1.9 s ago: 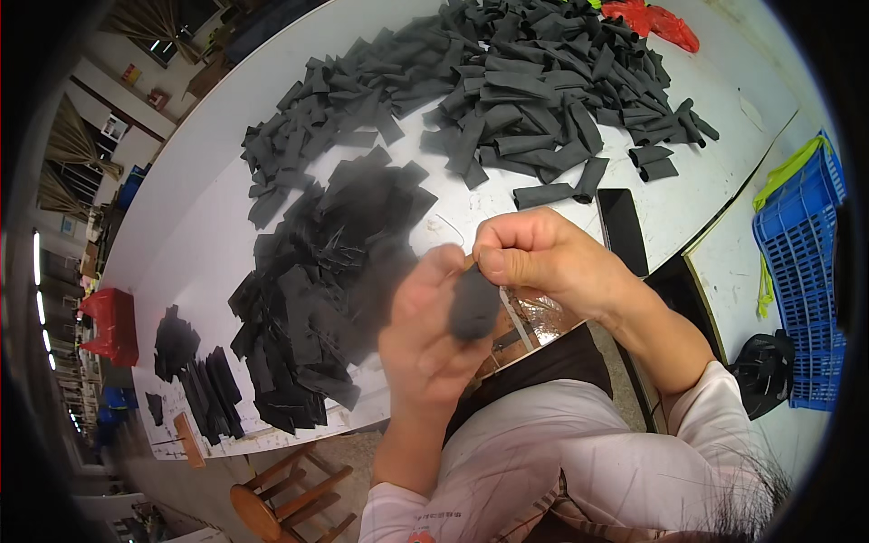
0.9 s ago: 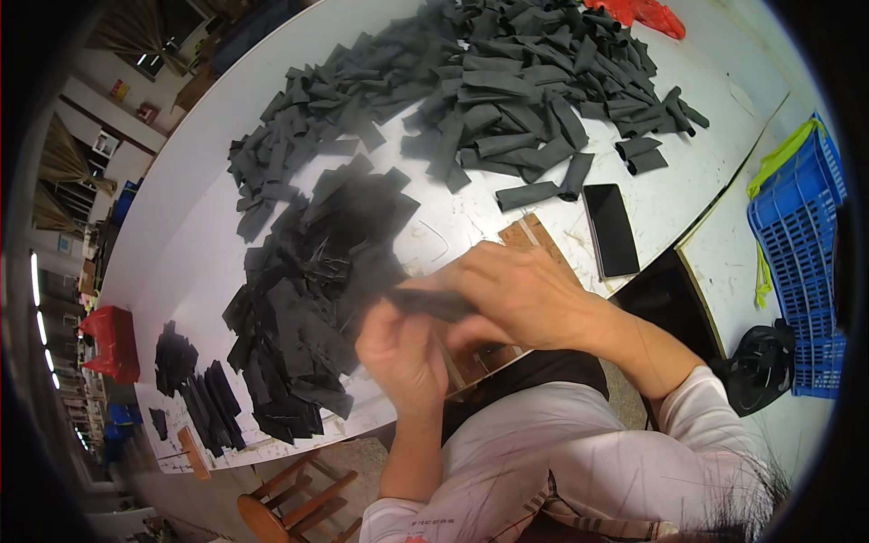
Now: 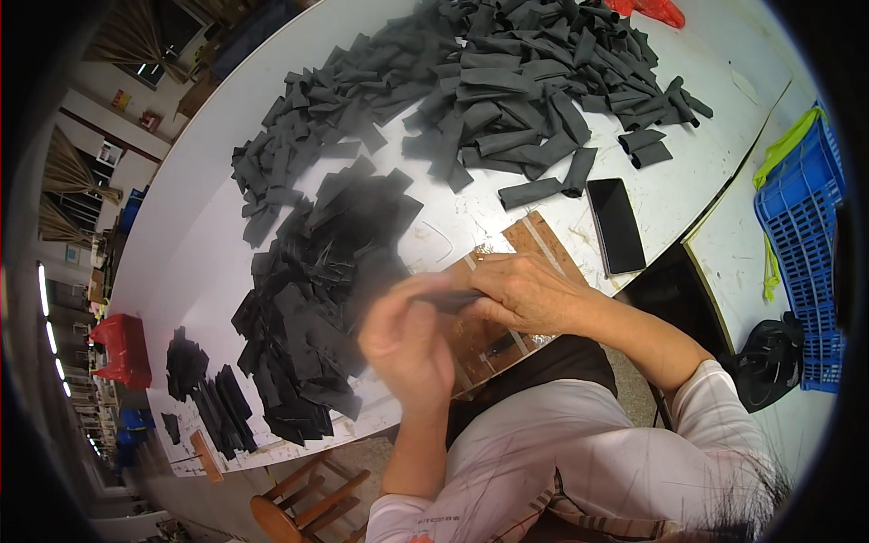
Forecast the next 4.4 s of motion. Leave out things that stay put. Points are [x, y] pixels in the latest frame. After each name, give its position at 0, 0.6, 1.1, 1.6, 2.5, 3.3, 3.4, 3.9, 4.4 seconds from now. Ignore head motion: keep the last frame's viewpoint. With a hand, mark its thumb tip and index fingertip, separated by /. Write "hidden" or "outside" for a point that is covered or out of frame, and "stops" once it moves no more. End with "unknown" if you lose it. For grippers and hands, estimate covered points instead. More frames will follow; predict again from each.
dark gray fabric sleeve: hidden hidden hidden [397, 298] [412, 349] [429, 361] [435, 363] [443, 367] [444, 373]
left hand: [426, 308]/[422, 285] [406, 309]/[405, 299] [405, 313]/[404, 306] [406, 304]/[383, 295] [386, 369]/[402, 362] [411, 356]/[415, 355] [405, 360]/[407, 357] [420, 365]/[434, 356] [404, 368]/[416, 363]
right hand: [474, 311]/[475, 294] [478, 302]/[491, 293] [478, 309]/[484, 306] [502, 201]/[504, 213] [446, 352]/[431, 337] [439, 347]/[433, 339] [451, 339]/[446, 336] [437, 361]/[424, 343] [443, 364]/[444, 359]

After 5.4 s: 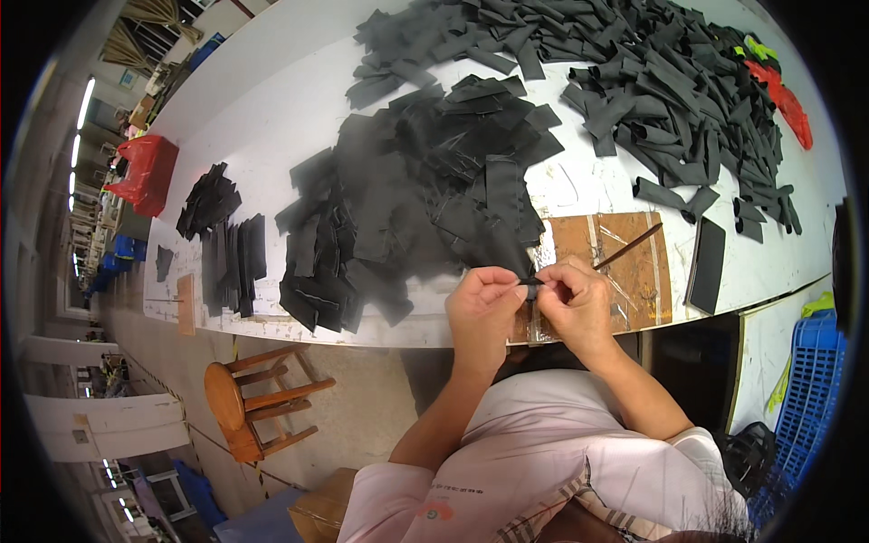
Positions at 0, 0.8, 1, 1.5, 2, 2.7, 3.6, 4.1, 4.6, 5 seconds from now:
dark gray fabric sleeve: [531, 288] [585, 305] [604, 289] [606, 245] [594, 252] [601, 240] [604, 249] [591, 252] [657, 231] hidden
left hand: [511, 290]/[502, 277] [585, 326]/[587, 284] [600, 284]/[601, 264] [574, 230]/[601, 205] [575, 238]/[582, 214] [598, 235]/[590, 226] [626, 269]/[628, 249] [582, 232]/[584, 225] [545, 220]/[550, 222] [520, 257]/[520, 253]
right hand: [545, 289]/[542, 280] [611, 294]/[607, 301] [630, 286]/[626, 289] [627, 228]/[626, 259] [608, 236]/[609, 253] [627, 255]/[630, 240] [604, 272]/[603, 262] [602, 271]/[615, 263] [648, 228]/[648, 219] [631, 185]/[636, 178]

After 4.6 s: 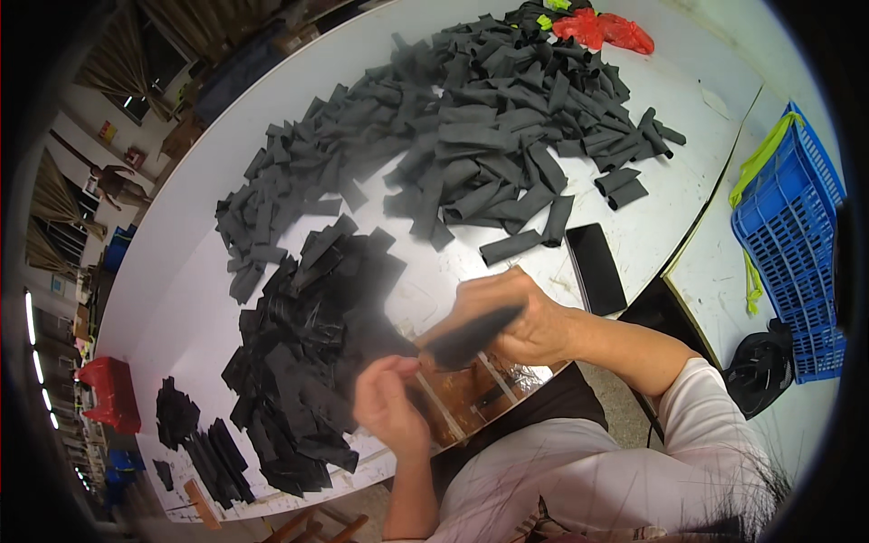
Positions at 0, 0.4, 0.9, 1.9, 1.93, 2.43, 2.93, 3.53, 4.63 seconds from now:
dark gray fabric sleeve: hidden hidden hidden hidden hidden hidden [404, 391] [414, 426] [421, 411]
bunch of gray fabric tubes: [489, 194] [494, 191] [441, 35] [387, 121] [387, 121] [387, 121] [387, 121] hidden hidden
left hand: [386, 370]/[395, 366] [419, 373]/[419, 369] [425, 376]/[425, 371] [419, 370]/[418, 367] [420, 368]/[420, 366] [400, 332]/[392, 327] [373, 350]/[365, 351] [389, 412]/[385, 401] [406, 432]/[405, 424]
right hand: [458, 343]/[461, 330] [491, 244]/[495, 231] [454, 41]/[441, 34] [498, 503]/[475, 498] [506, 494]/[489, 487] [542, 454]/[537, 450] [481, 432]/[481, 428] [403, 416]/[401, 402] [418, 409]/[415, 385]

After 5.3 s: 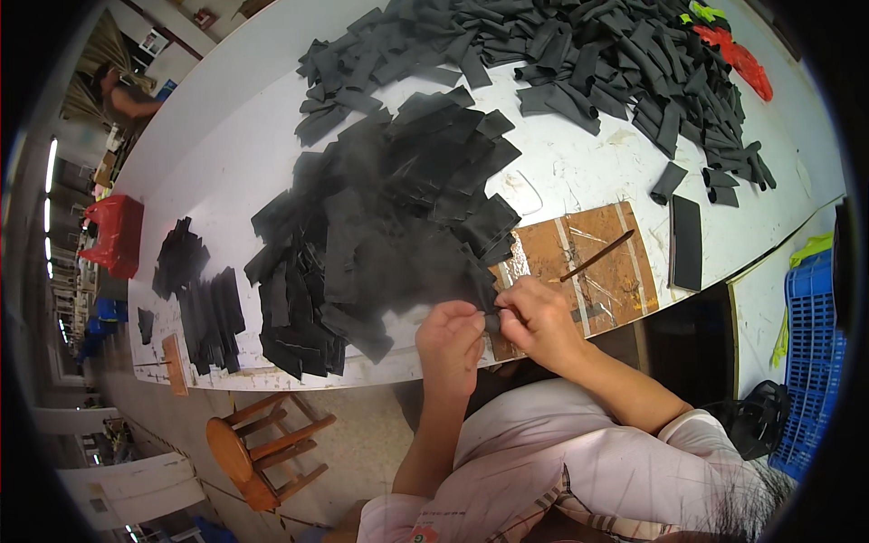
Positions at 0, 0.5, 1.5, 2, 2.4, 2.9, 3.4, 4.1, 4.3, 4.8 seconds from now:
dark gray fabric sleeve: [493, 319] [502, 324] [593, 374] [580, 249] [573, 268] [554, 248] [584, 255] [620, 74] hidden hidden
dark gray fabric sleeve: hidden hidden hidden hidden hidden hidden hidden hidden [453, 276] [476, 299]
left hand: [474, 321]/[467, 309] [487, 325]/[480, 305] [590, 379]/[598, 339] [551, 243]/[570, 226] [564, 262]/[572, 239] [562, 255]/[559, 243] [610, 258]/[606, 251] [476, 246]/[470, 231] [464, 281]/[440, 272] [441, 277]/[433, 280]
right hand: [505, 316]/[504, 309] [510, 316]/[517, 323] [601, 350]/[604, 349] [594, 231]/[595, 256] [578, 248]/[578, 264] [591, 264]/[596, 248] [578, 277]/[580, 274] [656, 153]/[647, 159] [658, 180]/[651, 184] [505, 300]/[510, 306]

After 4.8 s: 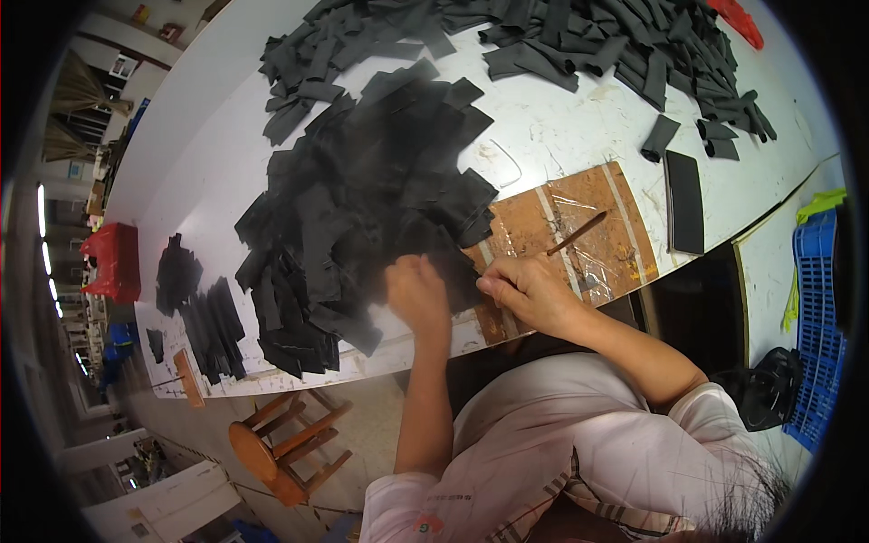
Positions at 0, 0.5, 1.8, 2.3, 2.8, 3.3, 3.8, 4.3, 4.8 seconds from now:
dark gray fabric sleeve: [459, 281] [482, 292] [460, 296] [453, 290] [492, 299] [547, 310] [560, 245] [551, 232] [554, 230]
left hand: [423, 261]/[416, 264] [434, 280]/[437, 278] [453, 302]/[443, 294] [453, 300]/[439, 279] [498, 322]/[485, 282] [524, 302]/[512, 274] [524, 218]/[548, 183] [522, 228]/[546, 195] [538, 227]/[532, 193]
right hand: [486, 282]/[494, 287] [458, 262]/[460, 276] [478, 297]/[473, 287] [472, 293]/[478, 303] [511, 304]/[516, 306] [566, 293]/[567, 302] [600, 210]/[599, 237] [561, 208]/[573, 234] [566, 215]/[568, 237]

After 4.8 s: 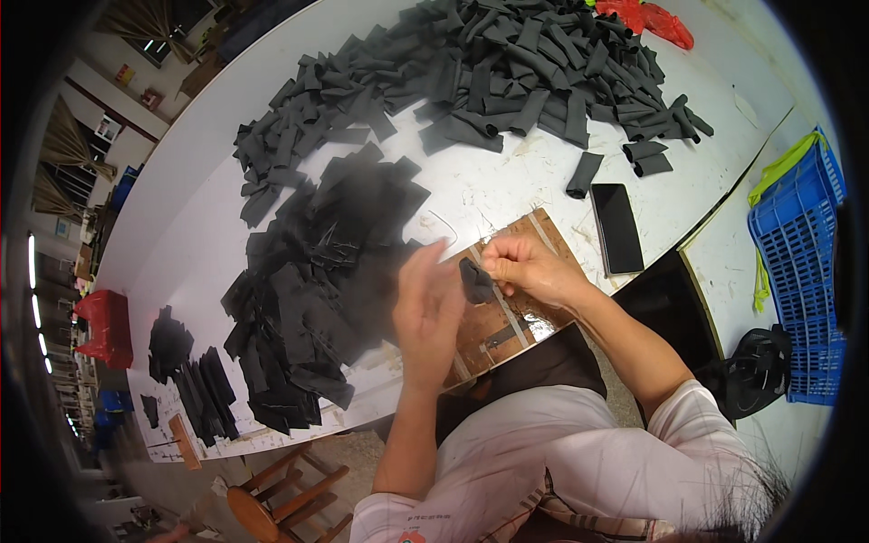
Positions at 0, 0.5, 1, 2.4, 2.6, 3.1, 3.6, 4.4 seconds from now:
left hand: [456, 281]/[448, 254] [451, 288]/[447, 273] [471, 280]/[472, 263] [396, 370]/[406, 351] [403, 366]/[411, 353] stops
right hand: [483, 266]/[489, 284] [488, 298]/[493, 284] [494, 293]/[486, 280] [422, 307]/[414, 310] [423, 310]/[417, 310] [422, 312]/[416, 312] [419, 312]/[418, 316] [429, 321]/[422, 313]

